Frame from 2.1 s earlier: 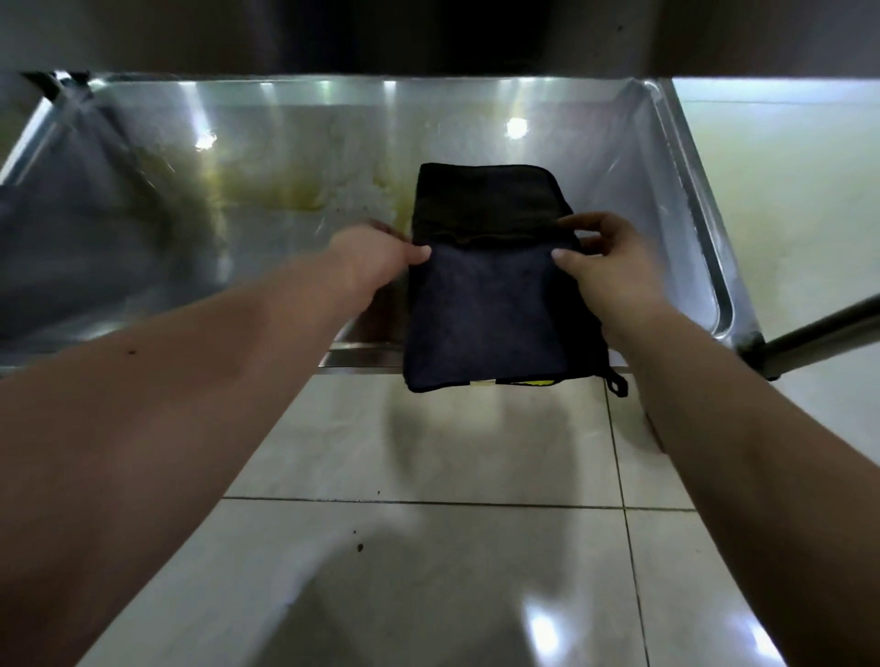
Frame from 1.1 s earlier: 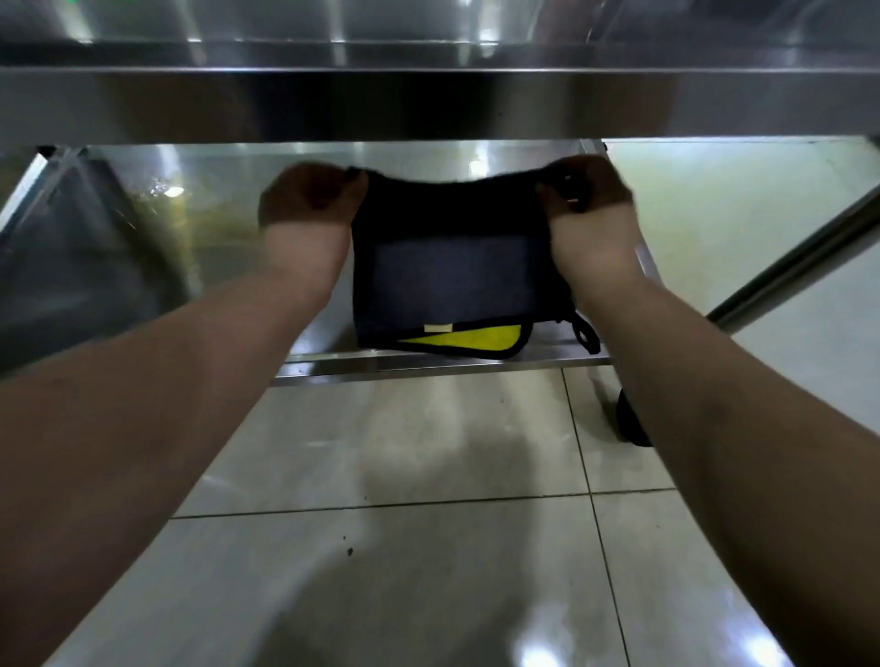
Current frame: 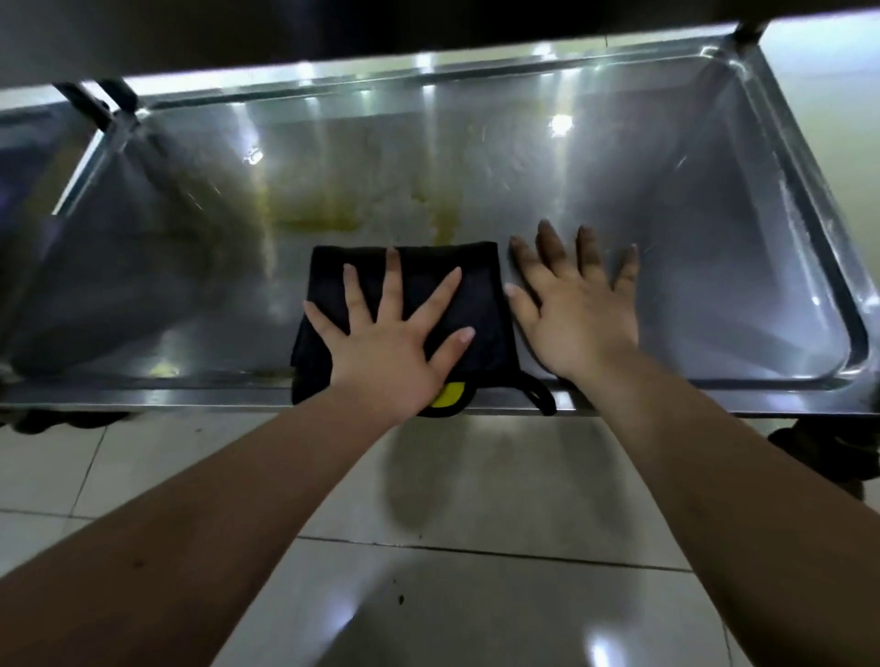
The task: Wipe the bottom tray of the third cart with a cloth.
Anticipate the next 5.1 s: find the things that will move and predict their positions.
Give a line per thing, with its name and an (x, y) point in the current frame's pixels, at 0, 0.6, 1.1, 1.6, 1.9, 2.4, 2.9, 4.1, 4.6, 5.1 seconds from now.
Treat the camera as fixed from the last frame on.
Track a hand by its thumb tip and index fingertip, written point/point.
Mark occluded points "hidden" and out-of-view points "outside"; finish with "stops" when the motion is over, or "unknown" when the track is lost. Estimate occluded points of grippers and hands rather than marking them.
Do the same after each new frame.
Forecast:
black and yellow cleaning cloth: (406, 323) (429, 177) (336, 320) (263, 305) (303, 221) (261, 274) (179, 336) (104, 334) (144, 210) (74, 337)
left hand: (465, 330)/(452, 269) (482, 178)/(467, 139) (394, 334)/(385, 271) (315, 310)/(306, 249) (353, 217)/(341, 169) (315, 281)/(305, 225) (234, 346)/(227, 281) (150, 339)/(142, 275) (190, 213)/(179, 169) (126, 351)/(110, 288)
right hand: (512, 280)/(519, 231) (515, 274)/(526, 222) (499, 270)/(515, 221) (374, 281)/(399, 226) (375, 278)/(400, 224) (375, 277)/(398, 219) (275, 253)/(295, 209) (222, 280)/(242, 235) (231, 283)/(243, 235) (231, 289)/(248, 240)

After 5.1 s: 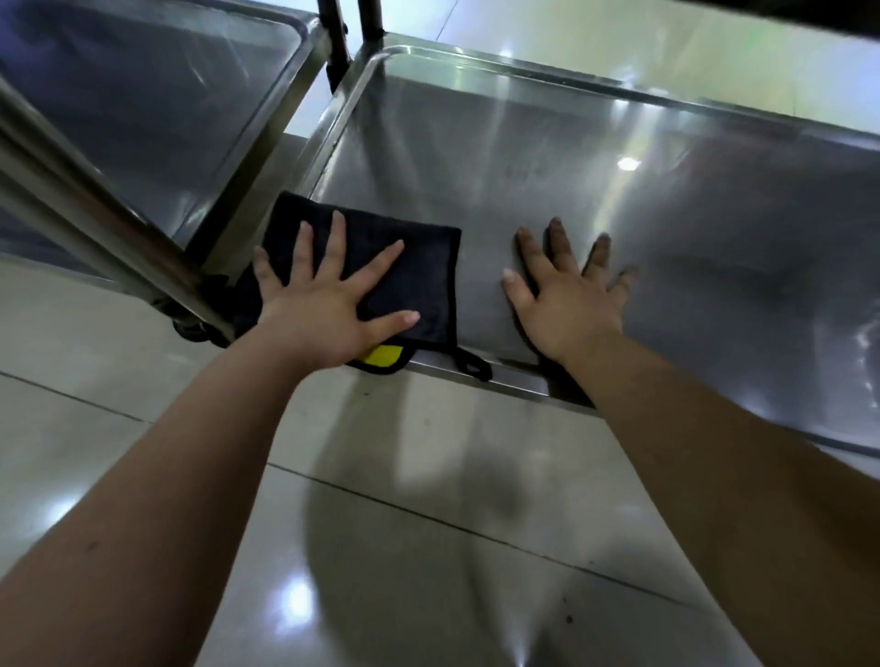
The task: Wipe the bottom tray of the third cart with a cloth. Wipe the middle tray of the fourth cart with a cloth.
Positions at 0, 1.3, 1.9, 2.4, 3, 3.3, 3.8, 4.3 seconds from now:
black and yellow cleaning cloth: (357, 282) (860, 404) outside outside outside outside (875, 436) hidden
left hand: (414, 312)/(395, 240) outside (869, 366)/(875, 309) outside outside outside (858, 363)/(858, 345) unknown
right hand: (510, 277)/(526, 230) outside outside outside outside (872, 407)/outside outside unknown

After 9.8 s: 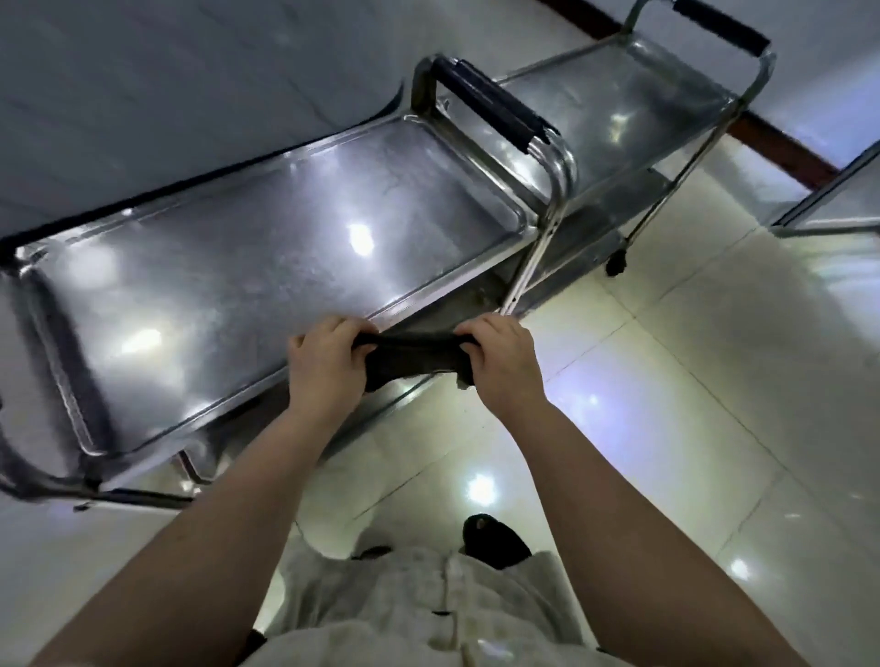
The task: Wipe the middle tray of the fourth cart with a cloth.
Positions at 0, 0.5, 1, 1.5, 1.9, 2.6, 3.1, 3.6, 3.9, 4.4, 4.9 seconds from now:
black and yellow cleaning cloth: (417, 355) (426, 414) (370, 393) (351, 381) (306, 363) (316, 379) (376, 349) (400, 338) (433, 318) (456, 314) (458, 314)
left hand: (362, 348)/(372, 334) (387, 429)/(388, 416) (327, 386)/(324, 380) (265, 395)/(249, 380) (264, 393)/(249, 377) (263, 395)/(250, 378) (272, 396)/(265, 382) (360, 352)/(349, 336) (379, 343)/(365, 328) stops
right hand: (469, 346)/(457, 335) (461, 378)/(446, 377) (377, 351)/(363, 345) (331, 394)/(327, 360) (283, 375)/(280, 344) (289, 393)/(287, 366) (352, 356)/(353, 333) (381, 345)/(379, 323) (414, 324)/(414, 302) (433, 318)/(438, 298) (434, 316)/(442, 296)

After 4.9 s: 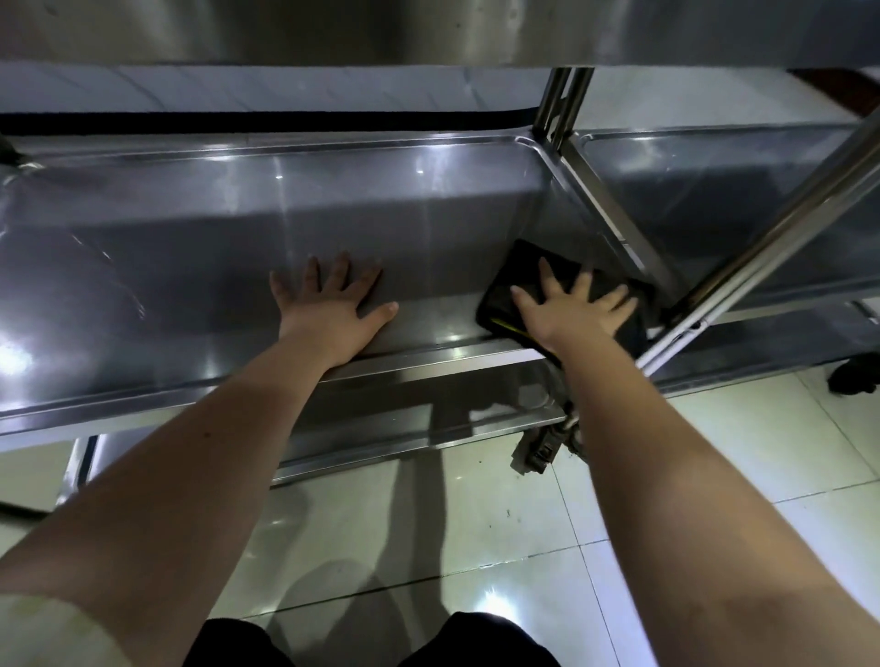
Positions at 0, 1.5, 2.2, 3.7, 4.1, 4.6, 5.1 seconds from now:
black and yellow cleaning cloth: (564, 303) (191, 348) outside (230, 345) outside (307, 340) (286, 352)
left hand: (391, 300)/(376, 261) (178, 301)/(182, 266) (22, 379)/(11, 325) (280, 351)/(262, 294) (52, 375)/(31, 322) (315, 324)/(301, 288) (241, 314)/(233, 299)
right hand: (513, 285)/(543, 258) (203, 328)/(204, 282) (200, 340)/(208, 312) (350, 314)/(364, 276) (348, 314)/(364, 277) (360, 299)/(368, 277) (304, 304)/(304, 277)

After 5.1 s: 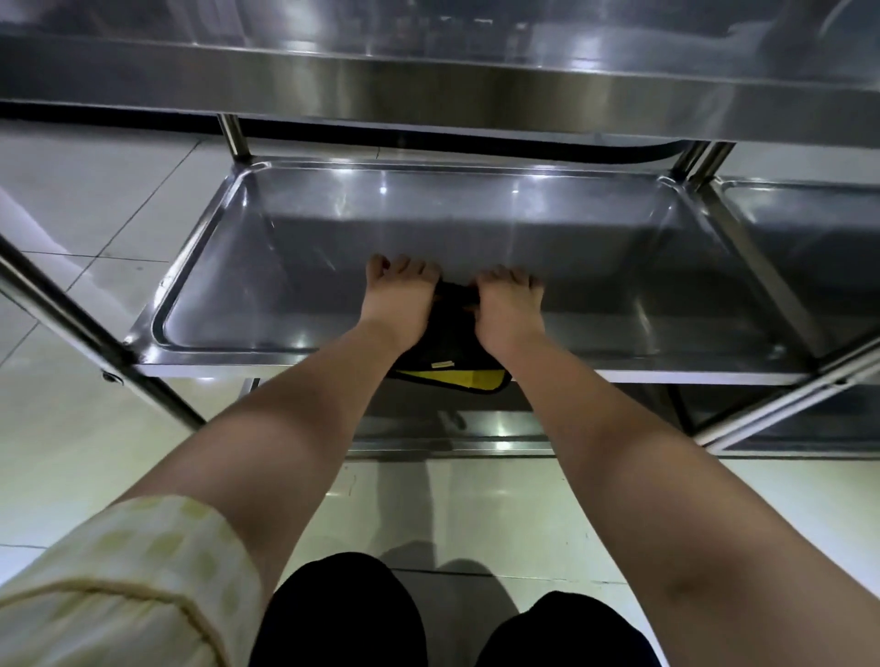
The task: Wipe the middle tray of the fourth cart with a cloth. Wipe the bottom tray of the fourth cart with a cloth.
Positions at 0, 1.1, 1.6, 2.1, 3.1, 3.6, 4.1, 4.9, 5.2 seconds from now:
black and yellow cleaning cloth: (454, 337) (533, 449) (529, 422) (527, 372) (586, 348) (605, 413) (483, 412) (388, 415) (297, 425)
left hand: (425, 300)/(421, 287) (517, 414)/(521, 400) (474, 404)/(476, 379) (472, 403)/(471, 377) (479, 408)/(480, 382) (476, 403)/(478, 381) (382, 398)/(387, 374) (416, 420)/(408, 390) (321, 429)/(305, 397)
right hand: (477, 300)/(479, 278) (561, 422)/(556, 408) (505, 418)/(507, 392) (498, 371)/(507, 347) (554, 342)/(566, 323) (567, 408)/(582, 386) (451, 414)/(463, 387) (427, 407)/(436, 382) (374, 414)/(376, 388)

